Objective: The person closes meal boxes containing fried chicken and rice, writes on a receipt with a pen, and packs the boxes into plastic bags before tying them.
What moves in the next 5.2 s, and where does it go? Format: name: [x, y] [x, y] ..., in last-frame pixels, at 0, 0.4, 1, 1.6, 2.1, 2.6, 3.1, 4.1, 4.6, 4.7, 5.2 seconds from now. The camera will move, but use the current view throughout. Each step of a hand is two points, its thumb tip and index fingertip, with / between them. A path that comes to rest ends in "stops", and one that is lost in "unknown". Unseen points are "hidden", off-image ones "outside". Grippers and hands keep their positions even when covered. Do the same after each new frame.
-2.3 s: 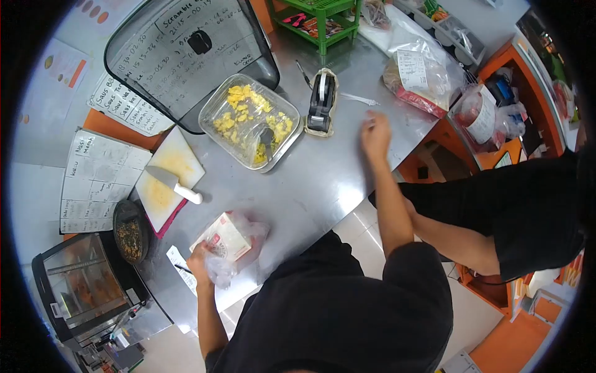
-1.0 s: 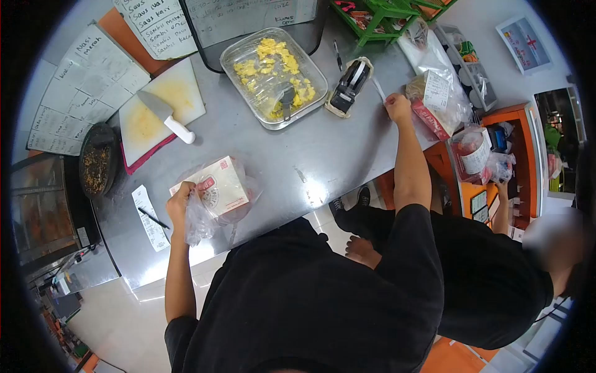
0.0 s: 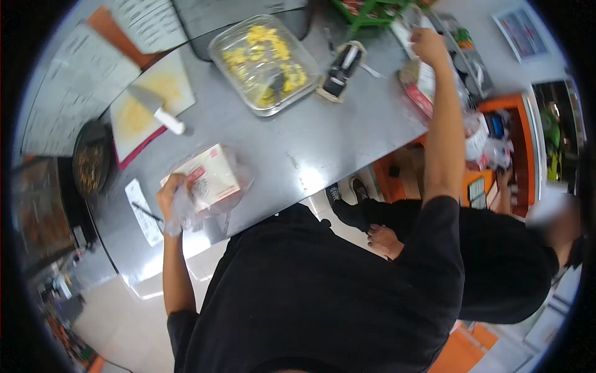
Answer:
meal boxes in clear plastic bag: [207, 184] [197, 185] [192, 185] [193, 182] stops
left hand: [190, 175]/[186, 179] [186, 177]/[184, 184] [185, 201]/[183, 187] [184, 199]/[180, 184] [183, 187]/[177, 179] [183, 189]/[180, 185] [181, 189]/[177, 183] [184, 180]/[182, 178] [184, 191]/[179, 183] stops
right hand: [415, 40]/[412, 36] [218, 178]/[213, 170] [189, 187]/[185, 175] [187, 180]/[184, 168] [190, 193]/[177, 186] [192, 189]/[189, 182] [194, 187]/[191, 173] [198, 193]/[185, 184] [195, 188]/[194, 177] stops

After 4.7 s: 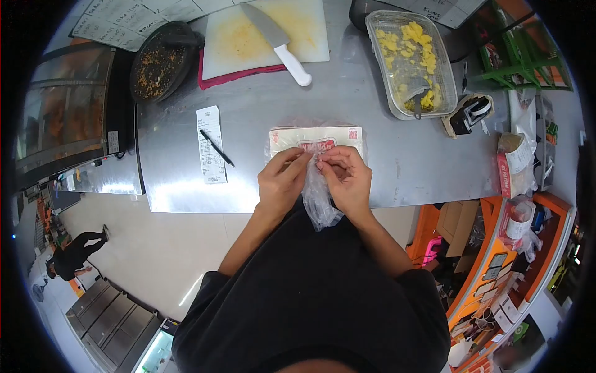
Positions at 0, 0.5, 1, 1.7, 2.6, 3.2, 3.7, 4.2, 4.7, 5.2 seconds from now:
meal boxes in clear plastic bag: [316, 153] [316, 153] [316, 152] [317, 153] [305, 158] [312, 162] [314, 168] [324, 159] [337, 145] [357, 147]
white paper receipt: [210, 145] [210, 145] [210, 145] [210, 145] [221, 139] [205, 158] [168, 151] [320, 116] [290, 108] [315, 138]
black pen: [217, 148] [217, 148] [217, 148] [217, 148] [202, 148] [231, 158] stops
left hand: [303, 159]/[308, 149] [306, 159]/[311, 152] [314, 159]/[315, 151] [311, 159]/[311, 150] [207, 146]/[189, 137] [198, 161]/[185, 147] [160, 154]/[159, 148] [319, 101]/[329, 101] [285, 112]/[297, 106] [316, 139]/[307, 117]
right hand: [320, 160]/[326, 150] [321, 162]/[326, 152] [328, 160]/[322, 150] [328, 158]/[320, 149] [212, 160]/[208, 150] [266, 154]/[265, 130] [278, 224]/[271, 215] [292, 189]/[348, 192] [389, 141]/[381, 127] [459, 133]/[465, 131]

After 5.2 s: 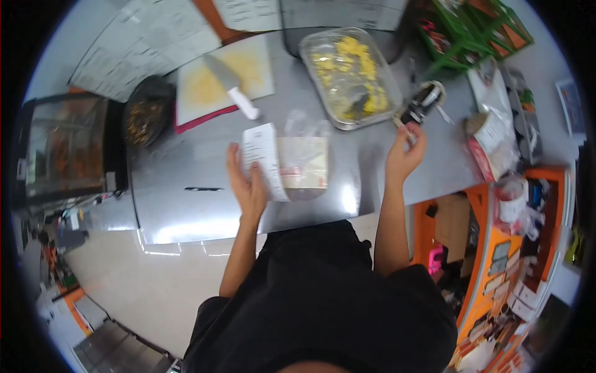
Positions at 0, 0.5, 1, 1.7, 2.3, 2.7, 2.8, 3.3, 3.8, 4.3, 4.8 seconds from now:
white paper receipt: [264, 161] [272, 161] [260, 162] [244, 158] [248, 157] [258, 160] [261, 162] [270, 163] [272, 162] [260, 170] [248, 171]
left hand: [255, 160]/[246, 143] [275, 161]/[269, 145] [273, 163]/[268, 144] [269, 163]/[261, 143] [269, 164]/[267, 144] [265, 170]/[249, 149] [266, 173]/[247, 152] [268, 173]/[250, 153] [268, 172]/[250, 152] [273, 178]/[264, 156] [273, 180]/[262, 158]
right hand: [398, 124]/[406, 121] [420, 103]/[417, 105] [410, 127]/[409, 128] [279, 140]/[285, 141] [331, 119]/[346, 117] [416, 106]/[415, 112] [418, 107]/[415, 112] [411, 119]/[408, 121] [405, 124]/[406, 125] [352, 181]/[354, 178] [278, 183]/[284, 180]

